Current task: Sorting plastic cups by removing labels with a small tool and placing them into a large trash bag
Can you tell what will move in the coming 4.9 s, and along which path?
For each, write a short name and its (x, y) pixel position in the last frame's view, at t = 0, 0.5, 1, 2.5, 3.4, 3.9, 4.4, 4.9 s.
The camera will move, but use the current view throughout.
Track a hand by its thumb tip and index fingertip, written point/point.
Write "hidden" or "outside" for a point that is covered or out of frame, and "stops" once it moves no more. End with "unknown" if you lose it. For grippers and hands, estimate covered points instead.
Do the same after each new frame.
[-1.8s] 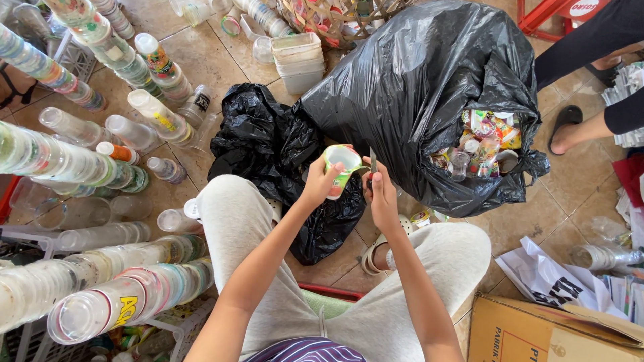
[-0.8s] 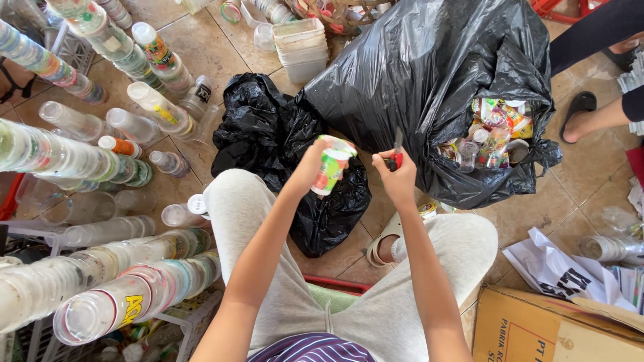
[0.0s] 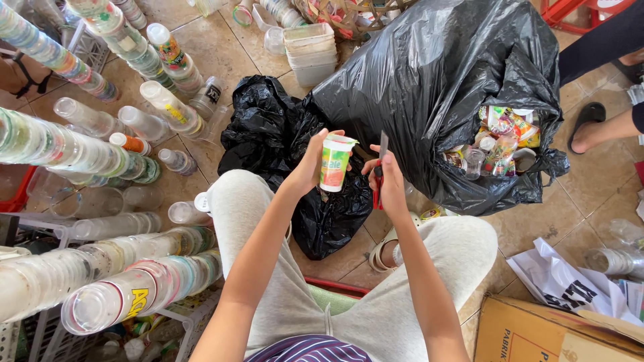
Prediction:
white plastic cup with green and orange label: (335, 163) (321, 146) (320, 147) (350, 185) (348, 158) (351, 153) (355, 153) (347, 149)
red utility knife: (379, 172) (378, 184) (372, 180) (410, 153) (373, 178) (373, 174) (376, 173) (370, 169)
left hand: (324, 130)/(344, 133) (314, 121)/(329, 131) (314, 119)/(327, 132) (356, 156)/(370, 162) (359, 174)/(343, 134) (365, 169)/(344, 132) (376, 167)/(344, 132) (357, 157)/(334, 125)
right hand: (384, 156)/(373, 148) (403, 156)/(365, 149) (373, 162)/(372, 140) (412, 153)/(409, 137) (373, 179)/(369, 171) (379, 177)/(367, 176) (385, 167)/(370, 170) (382, 169)/(364, 177)

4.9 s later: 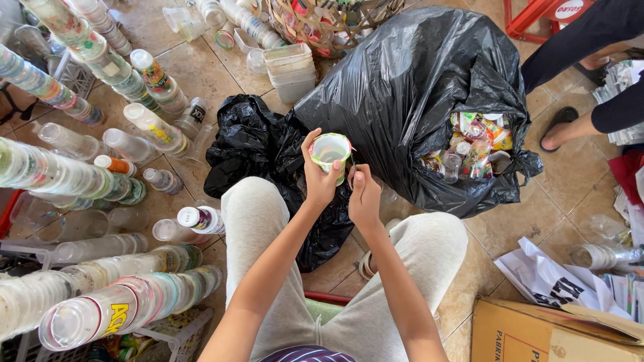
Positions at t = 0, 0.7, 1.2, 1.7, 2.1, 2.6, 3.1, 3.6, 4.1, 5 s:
white plastic cup with green and orange label: (331, 154) (332, 161) (337, 165) (334, 160) (328, 155) (334, 160) (325, 147) (333, 167) (325, 163) (323, 181)
red utility knife: (353, 172) (353, 174) (357, 169) (356, 172) (350, 174) (353, 174) (356, 172) (372, 179) (381, 180) (353, 179)
left hand: (341, 161)/(318, 132) (339, 163)/(326, 136) (349, 167)/(327, 147) (349, 169)/(326, 143) (343, 163)/(320, 139) (348, 172)/(321, 142) (334, 155)/(317, 129) (344, 193)/(340, 146) (341, 176)/(337, 153) (316, 147)/(332, 152)
right hand: (364, 171)/(348, 180) (364, 171)/(350, 183) (366, 166)/(351, 177) (366, 168)/(350, 178) (360, 169)/(346, 181) (355, 166)/(346, 184) (366, 170)/(347, 179) (358, 169)/(357, 170) (367, 169)/(367, 176) (347, 176)/(343, 154)

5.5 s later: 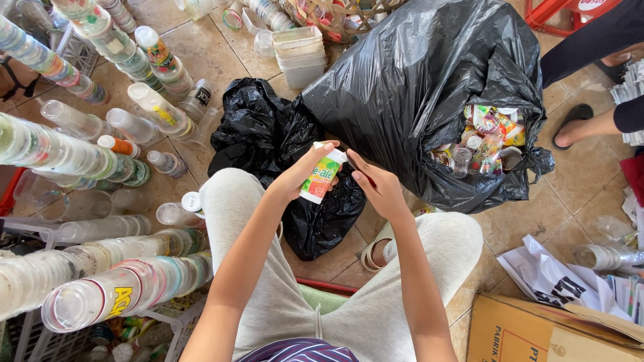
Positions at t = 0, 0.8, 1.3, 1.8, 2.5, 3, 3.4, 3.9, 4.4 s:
white plastic cup with green and orange label: (323, 175) (322, 176) (323, 177) (320, 176) (330, 161) (326, 152) (326, 151) (329, 178) (325, 176)
red utility knife: (366, 177) (365, 180) (360, 182) (359, 177) (380, 168) (363, 168) (371, 169) (362, 174) (358, 174)
left hand: (330, 144)/(337, 144) (319, 138)/(339, 143) (319, 138)/(343, 141) (323, 143)/(339, 140) (339, 175)/(334, 132) (337, 170)/(327, 127) (337, 166)/(320, 120) (329, 141)/(342, 142) (325, 136)/(341, 144)
right hand: (355, 174)/(349, 151) (360, 177)/(349, 159) (355, 177)/(346, 156) (356, 177)/(345, 158) (378, 164)/(373, 143) (348, 160)/(346, 164) (351, 160)/(354, 160) (352, 173)/(349, 151) (358, 176)/(348, 156)

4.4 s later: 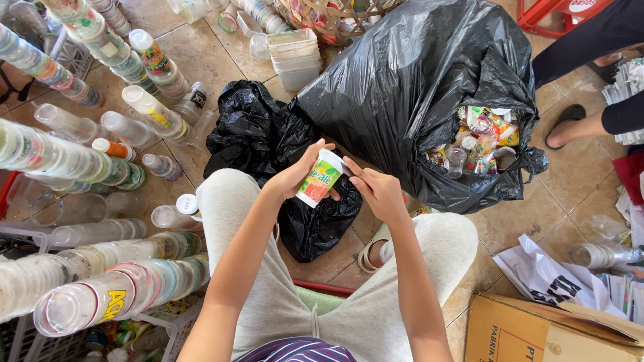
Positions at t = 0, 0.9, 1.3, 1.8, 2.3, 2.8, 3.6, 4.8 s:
white plastic cup with green and orange label: (321, 178) (333, 153) (325, 155) (322, 151) (319, 148) (316, 148) (319, 148) (322, 146)
red utility knife: (353, 176) (365, 191) (357, 182) (356, 169) (353, 168) (349, 163) (355, 170) (352, 169)
left hand: (321, 138)/(337, 146) (350, 175)/(338, 127) (348, 173)/(324, 122) (350, 172)/(329, 132) (346, 168)/(327, 133) (341, 168)/(319, 146) (346, 167)/(326, 136) (350, 167)/(325, 147)
right hand: (353, 178)/(343, 157) (376, 150)/(364, 188) (359, 167)/(352, 151) (363, 166)/(359, 137) (360, 168)/(353, 140) (358, 159)/(350, 136) (363, 161)/(360, 138) (359, 153)/(356, 142)

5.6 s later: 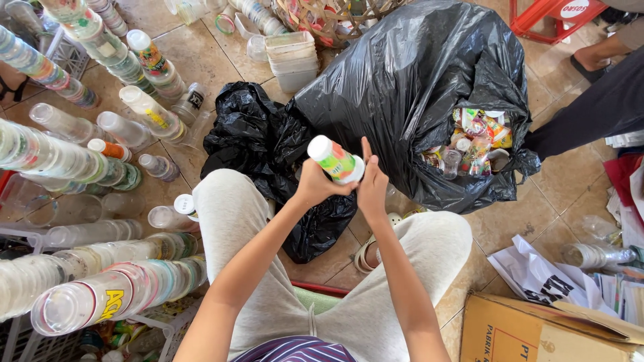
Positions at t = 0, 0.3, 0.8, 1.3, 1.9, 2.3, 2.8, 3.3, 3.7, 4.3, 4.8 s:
white plastic cup with green and orange label: (336, 161) (342, 165) (341, 159) (345, 164) (337, 163) (346, 171) (343, 163) (342, 166) (347, 176) (342, 165) (338, 161)
red utility knife: hidden hidden (382, 182) (379, 185) (373, 182) (376, 180) (373, 182) (373, 182) (376, 180) (376, 187) (373, 192)
left hand: (355, 186)/(340, 156) (357, 192)/(347, 151) (350, 183)/(349, 148) (355, 190)/(347, 140) (357, 180)/(340, 149) (359, 189)/(352, 159) (358, 186)/(348, 154) (357, 190)/(350, 155) (357, 199)/(354, 159) (348, 190)/(348, 142) (347, 194)/(345, 156)
right hand: (374, 150)/(354, 148) (378, 161)/(368, 142) (362, 173)/(367, 171) (367, 171)/(363, 173) (386, 174)/(367, 187) (388, 170)/(378, 191) (387, 170)/(374, 193) (390, 166)/(371, 192) (393, 163)/(374, 188) (365, 172)/(363, 174) (365, 174)/(361, 193)

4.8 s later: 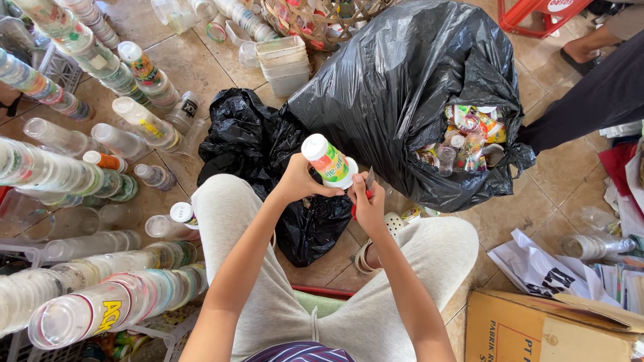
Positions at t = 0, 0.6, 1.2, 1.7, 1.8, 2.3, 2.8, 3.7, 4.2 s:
red utility knife: (366, 192) (368, 185) (364, 181) (361, 177) (362, 175) (360, 176) (361, 168) (364, 166) (368, 176)
left hand: (340, 195)/(336, 157) (336, 179)/(328, 142) (353, 186)/(332, 153) (352, 180)/(331, 151) (354, 179)/(333, 150) (349, 177)/(331, 141) (349, 173)/(331, 146) (351, 176)/(338, 148) (347, 183)/(337, 151)
right hand: (358, 174)/(354, 194) (346, 174)/(356, 170) (377, 170)/(360, 183) (376, 166)/(359, 190) (378, 162)/(358, 187) (377, 162)/(360, 191) (375, 156)/(360, 182) (374, 161)/(366, 188) (377, 164)/(370, 191)

